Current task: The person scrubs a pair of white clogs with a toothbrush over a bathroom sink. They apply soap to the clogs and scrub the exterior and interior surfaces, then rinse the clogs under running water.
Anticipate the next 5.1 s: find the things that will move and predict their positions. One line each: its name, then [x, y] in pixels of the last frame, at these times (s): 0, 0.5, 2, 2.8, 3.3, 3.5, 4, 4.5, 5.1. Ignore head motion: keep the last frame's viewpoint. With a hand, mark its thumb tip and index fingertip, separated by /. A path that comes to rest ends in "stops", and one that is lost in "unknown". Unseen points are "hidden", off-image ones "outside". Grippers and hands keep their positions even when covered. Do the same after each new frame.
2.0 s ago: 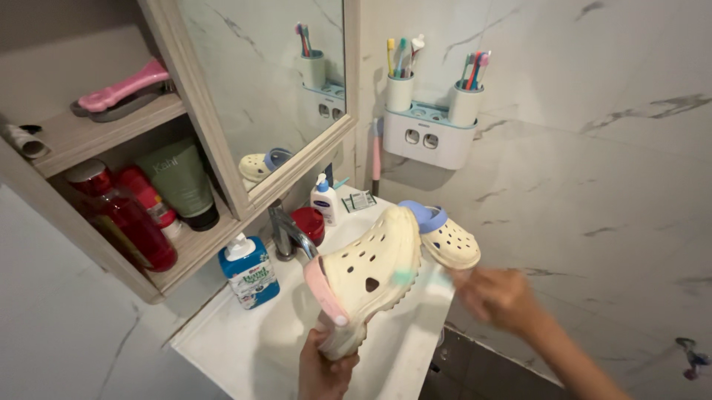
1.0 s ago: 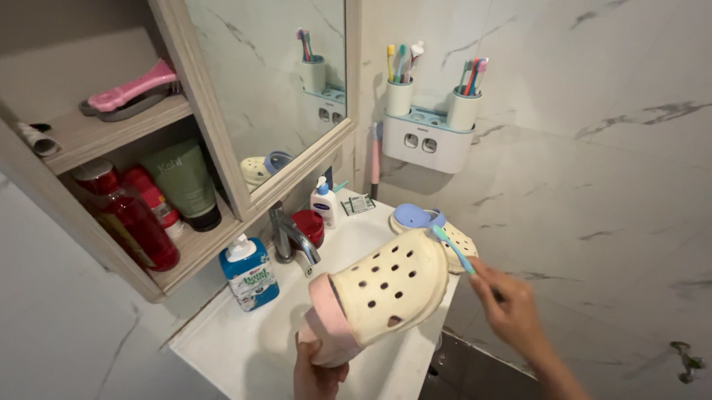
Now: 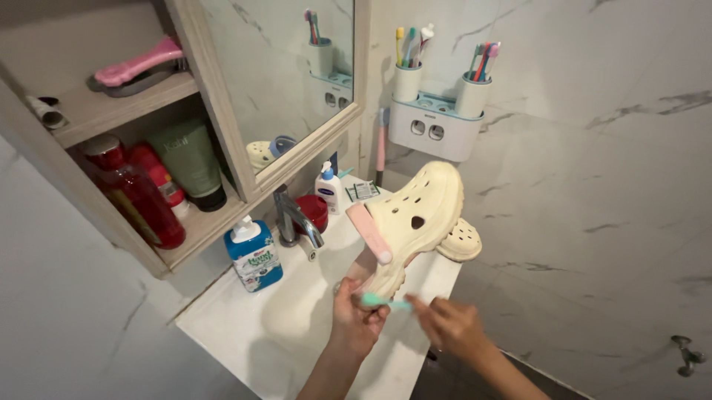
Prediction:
white clog with pink strap: [403, 228] [400, 216] [395, 219] [512, 333] [558, 393] outside [574, 384] outside outside
white clog with blue strap: [459, 239] [459, 239] [459, 239] [459, 239] [459, 239] [459, 239] [459, 239] [451, 228] [399, 286]
blue and green toothbrush: [393, 303] [421, 280] [408, 281] [562, 316] [593, 380] [597, 397] [596, 366] [500, 277] [466, 237]
left hand: [352, 279]/[377, 282] [362, 276]/[388, 274] [359, 271]/[383, 273] [477, 327]/[455, 311] [528, 357]/[523, 361] [520, 358]/[516, 362] [491, 272]/[488, 260] [454, 233]/[442, 214] [406, 282]/[396, 273]
right hand: [424, 306]/[413, 291] [444, 295]/[436, 277] [437, 289]/[434, 289] [531, 341]/[573, 323] [561, 371]/[580, 384] [563, 382]/outside [578, 359]/[576, 362] [486, 291]/[483, 287] [452, 257]/[448, 258]

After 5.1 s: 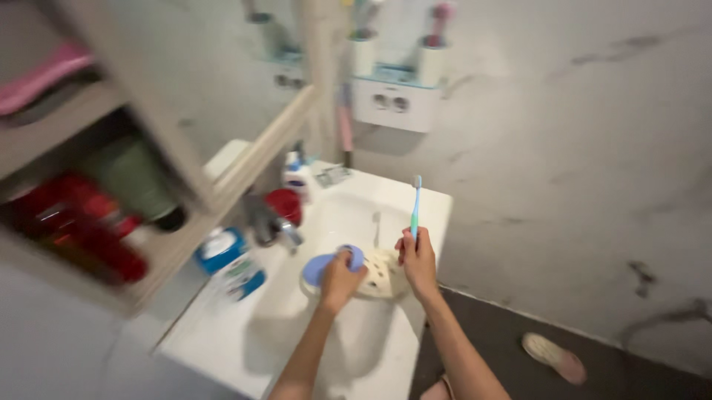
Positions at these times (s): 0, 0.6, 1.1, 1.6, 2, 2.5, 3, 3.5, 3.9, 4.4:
white clog with blue strap: [358, 273] [335, 317] [324, 332] [308, 328] [304, 324] [299, 320] [289, 317] [319, 292] [315, 311] [252, 356]
blue and green toothbrush: [415, 210] [293, 190] [312, 255] [303, 299] [293, 274] [279, 243] [217, 219] [288, 215] [267, 212] [185, 241]
left hand: [364, 268]/[352, 260] [341, 318]/[340, 293] [306, 276]/[315, 277] [279, 250]/[288, 253] [279, 283]/[286, 284] [303, 319]/[304, 303] [284, 318]/[287, 299] [293, 279]/[309, 280] [308, 298]/[301, 284] [257, 361]/[252, 340]
right hand: [404, 235]/[401, 236] [280, 216]/[289, 216] [300, 259]/[294, 261] [278, 289]/[281, 299] [257, 266]/[260, 269] [270, 247]/[274, 248] [229, 228]/[230, 220] [286, 220]/[300, 230] [276, 226]/[276, 229] [162, 273]/[166, 253]

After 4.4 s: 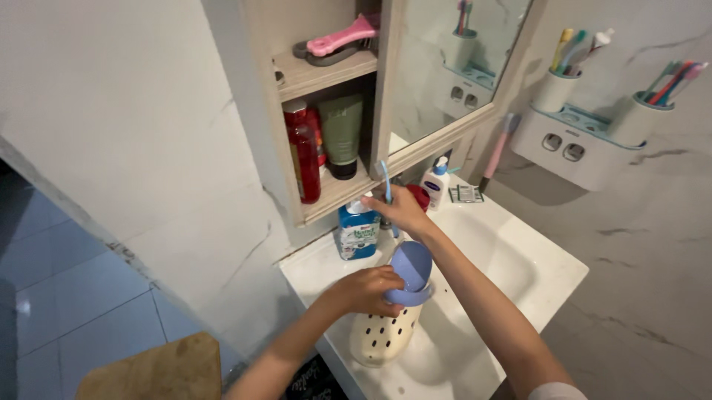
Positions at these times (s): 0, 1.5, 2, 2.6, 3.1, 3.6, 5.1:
white clog with blue strap: [393, 306] [356, 298] [363, 293] [395, 301] [494, 295] [494, 271] [473, 249]
blue and green toothbrush: [388, 193] [381, 216] [390, 212] [441, 268] [557, 276] [542, 284] [495, 258]
left hand: [397, 311]/[399, 293] [360, 294]/[360, 275] [367, 302]/[365, 287] [395, 316]/[395, 306] [477, 269]/[489, 243] [465, 252]/[491, 250] [451, 228]/[475, 231]
right hand: [365, 207]/[370, 195] [369, 231]/[372, 193] [383, 204]/[379, 189] [463, 281]/[458, 265] [544, 300]/[544, 305] [548, 307]/[542, 314] [507, 291]/[499, 256]

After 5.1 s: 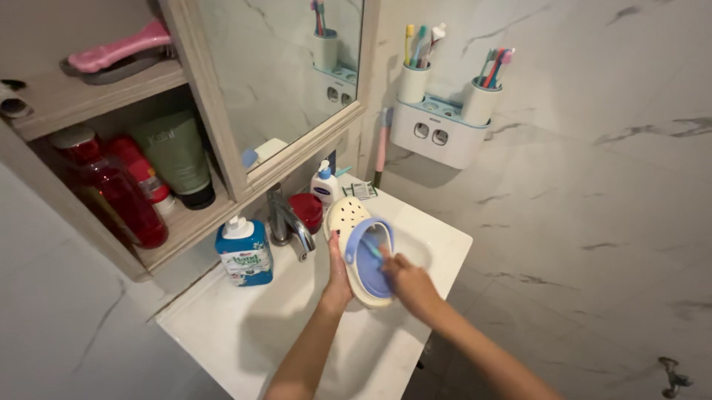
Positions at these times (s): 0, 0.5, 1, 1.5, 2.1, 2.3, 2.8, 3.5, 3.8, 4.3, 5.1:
white clog with blue strap: [360, 249] [362, 257] [364, 253] [351, 245] [350, 242] [350, 239] [362, 256] [360, 239] [356, 229] [363, 229] [366, 249]
blue and green toothbrush: [378, 254] [387, 271] [397, 253] [386, 260] [378, 279] [386, 280] [395, 284] [382, 287] [381, 258] [397, 237] [379, 249]
left hand: [334, 233]/[360, 230] [339, 242]/[368, 238] [339, 238]/[356, 236] [325, 234]/[349, 226] [324, 226]/[344, 216] [325, 225]/[349, 216] [336, 252]/[360, 243] [344, 240]/[362, 232] [342, 230]/[348, 220] [344, 223]/[347, 208] [344, 235]/[366, 235]
right hand: [395, 283]/[381, 252] [396, 300]/[385, 267] [414, 290]/[398, 260] [409, 306]/[397, 279] [414, 306]/[403, 279] [421, 311]/[410, 284] [413, 311]/[403, 284] [402, 305]/[392, 281] [417, 284]/[408, 257] [408, 275]/[398, 251] [425, 257]/[410, 235]

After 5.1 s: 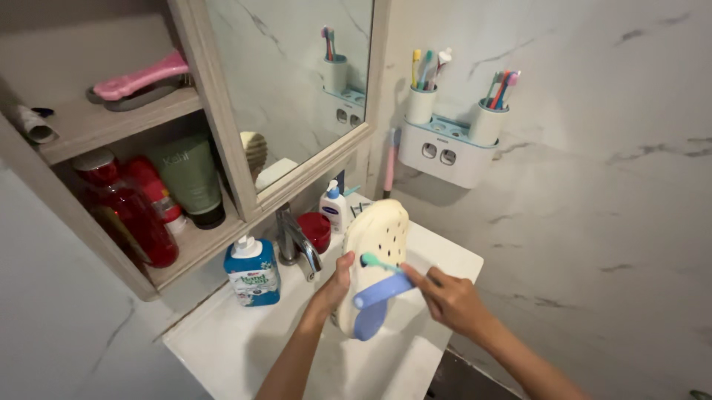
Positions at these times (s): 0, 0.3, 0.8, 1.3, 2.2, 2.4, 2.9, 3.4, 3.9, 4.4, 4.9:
white clog with blue strap: [374, 267] [377, 272] [380, 273] [385, 266] [383, 270] [381, 273] [380, 276] [382, 274] [377, 271] [383, 281] [388, 263]
blue and green toothbrush: [387, 267] [394, 258] [399, 243] [395, 251] [415, 235] [416, 237] [405, 259] [410, 254] [398, 264] [429, 233] [429, 233]
left hand: [352, 253]/[374, 253] [366, 264]/[363, 240] [371, 268]/[368, 236] [386, 270]/[372, 229] [367, 271]/[366, 237] [367, 272]/[365, 239] [364, 272]/[365, 239] [365, 272]/[366, 237] [345, 257]/[376, 258] [351, 261]/[377, 268] [354, 244]/[373, 239]
right hand: [433, 275]/[417, 252] [430, 275]/[412, 252] [430, 270]/[410, 248] [429, 274]/[414, 252] [433, 268]/[423, 247] [434, 271]/[425, 250] [443, 274]/[431, 251] [437, 273]/[429, 251] [438, 270]/[428, 253] [450, 253]/[449, 231] [411, 264]/[426, 229]

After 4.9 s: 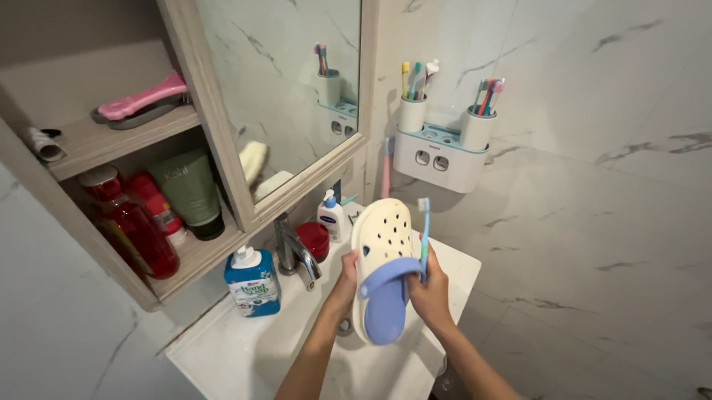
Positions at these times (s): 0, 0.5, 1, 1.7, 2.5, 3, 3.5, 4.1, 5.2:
white clog with blue strap: [386, 269] [369, 259] [365, 259] [364, 265] [357, 272] [356, 273] [361, 272] [367, 272] [357, 269]
blue and green toothbrush: [425, 238] [394, 254] [409, 235] [416, 243] [413, 270] [382, 290] [410, 252] [422, 257] [413, 262]
left hand: [352, 250]/[371, 246] [371, 258]/[375, 252] [370, 265]/[376, 245] [365, 283]/[368, 256] [353, 270]/[355, 259] [356, 271]/[357, 258] [364, 279]/[364, 268] [359, 279]/[360, 276] [357, 278]/[354, 267]
right hand: [408, 269]/[422, 234] [387, 280]/[403, 245] [424, 276]/[415, 252] [425, 283]/[419, 261] [427, 293]/[426, 268] [418, 294]/[413, 277] [423, 278]/[422, 255] [441, 286]/[439, 262] [434, 286]/[429, 263]

